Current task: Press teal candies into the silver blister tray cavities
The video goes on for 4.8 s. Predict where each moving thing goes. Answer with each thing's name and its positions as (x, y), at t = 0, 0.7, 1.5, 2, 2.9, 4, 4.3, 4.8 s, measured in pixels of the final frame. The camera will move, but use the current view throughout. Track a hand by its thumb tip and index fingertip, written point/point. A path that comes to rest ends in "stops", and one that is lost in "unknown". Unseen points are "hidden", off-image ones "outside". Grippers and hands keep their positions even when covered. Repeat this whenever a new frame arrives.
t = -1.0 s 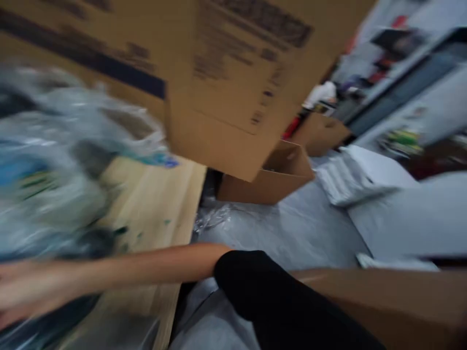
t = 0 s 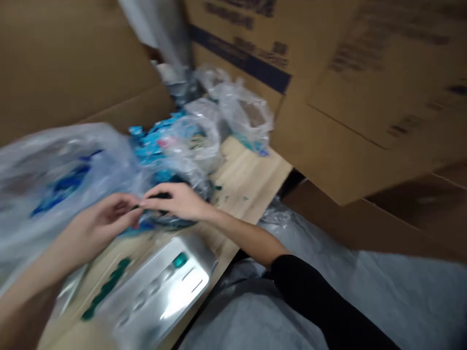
handful of teal candies: hidden (127, 221) (117, 273) (138, 268) (147, 245) (143, 267) stops
teal square candy: hidden (53, 301) (80, 304) (122, 284) (145, 274) hidden hidden hidden
teal square candy: hidden hidden hidden hidden (141, 245) (126, 277) (133, 271) (130, 291)
right hand: (117, 202)/(138, 206) (93, 209)/(126, 214) (95, 303)/(73, 319) (120, 291)/(109, 300) (134, 246)/(136, 233) (130, 277)/(93, 283) (139, 273)/(116, 278) (134, 288)/(128, 299)

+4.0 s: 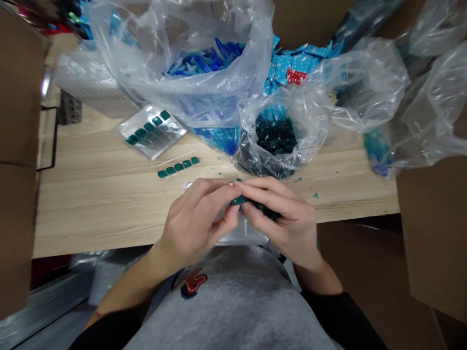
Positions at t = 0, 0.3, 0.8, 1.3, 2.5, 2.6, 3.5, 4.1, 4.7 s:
handful of teal candies: (264, 208) (254, 203) (241, 197) (244, 185) (233, 205) (230, 203) (223, 196) (218, 193) (221, 193)
teal square candy: (238, 199) (233, 192) (221, 205) stops
teal square candy: hidden hidden hidden hidden (188, 207) (188, 208) (209, 201) (195, 204) hidden
left hand: (231, 198)/(243, 191) (207, 192)/(216, 190) (191, 199)/(200, 194) (201, 198)/(212, 189) (200, 214)/(187, 201) (199, 214)/(187, 203) (150, 190)/(148, 181) (192, 200)/(196, 187) (200, 193)/(202, 185)
right hand: (242, 203)/(226, 186) (240, 200)/(222, 189) (229, 208)/(217, 210) (216, 201)/(207, 174) (202, 209)/(196, 211) (198, 216)/(188, 208) (215, 204)/(210, 202) (193, 165)/(189, 163) (193, 212)/(183, 172)

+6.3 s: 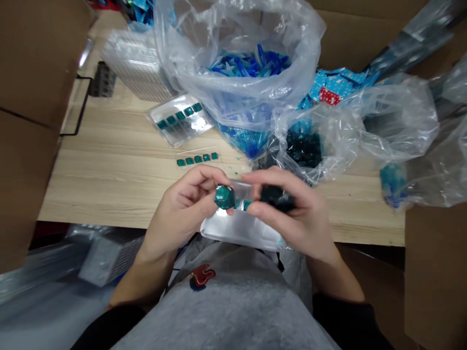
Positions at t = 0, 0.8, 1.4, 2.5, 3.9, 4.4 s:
clear plastic blister tray: (242, 219) (242, 219) (242, 219) (242, 219) (208, 184) (160, 150)
handful of teal candies: (277, 197) (259, 198) (248, 199) hidden (290, 243) (291, 192)
teal square candy: (247, 206) (247, 206) (247, 206) (247, 206) (225, 165) (162, 133)
teal square candy: (233, 203) (233, 203) (233, 203) (233, 203) (198, 160) (141, 131)
teal square candy: (225, 197) (220, 199) (218, 200) (218, 200) (167, 154) (118, 131)
left hand: (232, 192)/(229, 187) (185, 179)/(188, 173) (233, 204)/(236, 195) (244, 241)/(240, 247) (224, 203)/(248, 206) (166, 171)/(185, 164)
right hand: (248, 202)/(244, 193) (222, 204)/(212, 205) (225, 200)/(213, 163) (264, 213)/(258, 207) (266, 229)/(262, 231) (262, 191)/(269, 195)

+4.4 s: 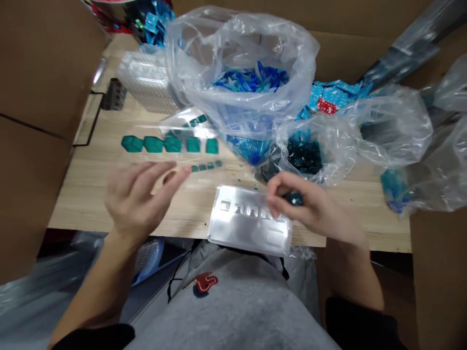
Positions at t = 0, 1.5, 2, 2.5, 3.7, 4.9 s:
clear plastic blister tray: (169, 160) (204, 170) stops
handful of teal candies: (293, 198) (293, 202) (312, 197) hidden (314, 231) hidden
teal square candy: (173, 145) (203, 165) stops
teal square candy: (153, 144) (196, 166) stops
teal square candy: (132, 144) (188, 167) stops
teal square candy: hidden (251, 201) (280, 191) (277, 219) hidden hidden
left hand: (174, 180)/(193, 173) (249, 196)/(269, 188) (257, 172)/(262, 175) (252, 170)/(246, 172) (278, 223)/(290, 206) (270, 215)/(278, 204)
right hand: (265, 198)/(272, 201) (264, 203)/(258, 189) (283, 196)/(282, 184) (279, 225)/(269, 215) (283, 225)/(288, 221) (316, 178)/(266, 177)

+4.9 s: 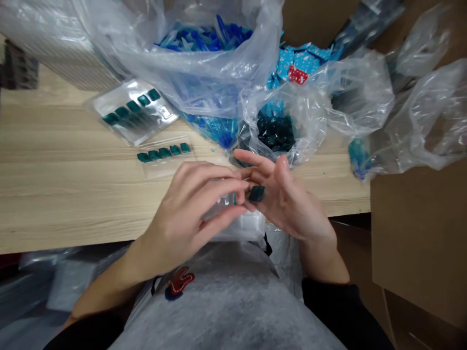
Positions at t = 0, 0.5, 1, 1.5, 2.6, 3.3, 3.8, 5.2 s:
teal square candy: (256, 193) (234, 191) (220, 198) (218, 199) (225, 201) stops
teal square candy: hidden hidden hidden hidden hidden (230, 181) (216, 180) hidden
left hand: (238, 200)/(245, 187) (235, 200)/(226, 183) (226, 197)/(221, 203) (190, 184)/(198, 181) (191, 176)/(199, 171) (232, 194)/(231, 164) (158, 170)/(162, 159) (180, 212)/(180, 201)
right hand: (282, 150)/(231, 157) (238, 202)/(234, 188) (225, 211)/(219, 200) (227, 198)/(215, 198) (269, 127)/(272, 117) (234, 195)/(226, 169) (218, 184)/(199, 179) (175, 227)/(166, 202)

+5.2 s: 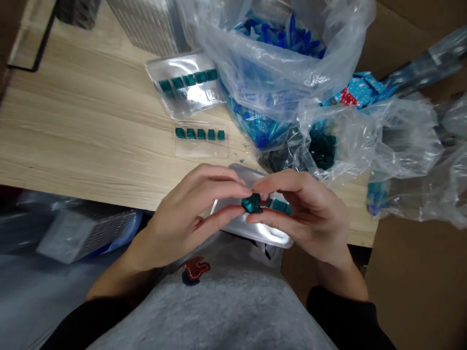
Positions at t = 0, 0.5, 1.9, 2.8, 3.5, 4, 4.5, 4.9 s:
clear plastic blister tray: (252, 208) (252, 208) (252, 208) (252, 208) (256, 210) (281, 228) (203, 141) (198, 142)
teal square candy: (279, 208) (279, 208) (279, 208) (279, 208) (275, 209) (308, 216) (225, 136) (218, 137)
teal square candy: (265, 203) (265, 203) (265, 203) (265, 203) (268, 206) (295, 211) (215, 134) (208, 135)
teal square candy: (265, 204) (265, 204) (265, 204) (265, 204) (268, 207) (297, 211) (205, 132) (200, 133)
teal square candy: hidden hidden hidden (242, 198) (246, 200) (267, 204) (193, 131) (188, 132)
teal square candy: (252, 203) (252, 208) hidden (233, 195) (234, 196) (253, 201) (182, 129) (177, 130)
left hand: (241, 207)/(256, 198) (246, 212)/(249, 211) (232, 231)/(239, 236) (242, 237)/(234, 234) (236, 235)/(230, 238) (261, 255)/(276, 242) (196, 147)/(207, 148) (192, 152)/(202, 147)
right hand: (245, 222)/(247, 196) (245, 225)/(257, 213) (224, 195)/(226, 201) (381, 226)/(377, 218) (278, 254)/(301, 198) (302, 265)/(322, 248) (301, 154)/(306, 133) (295, 150)/(293, 140)

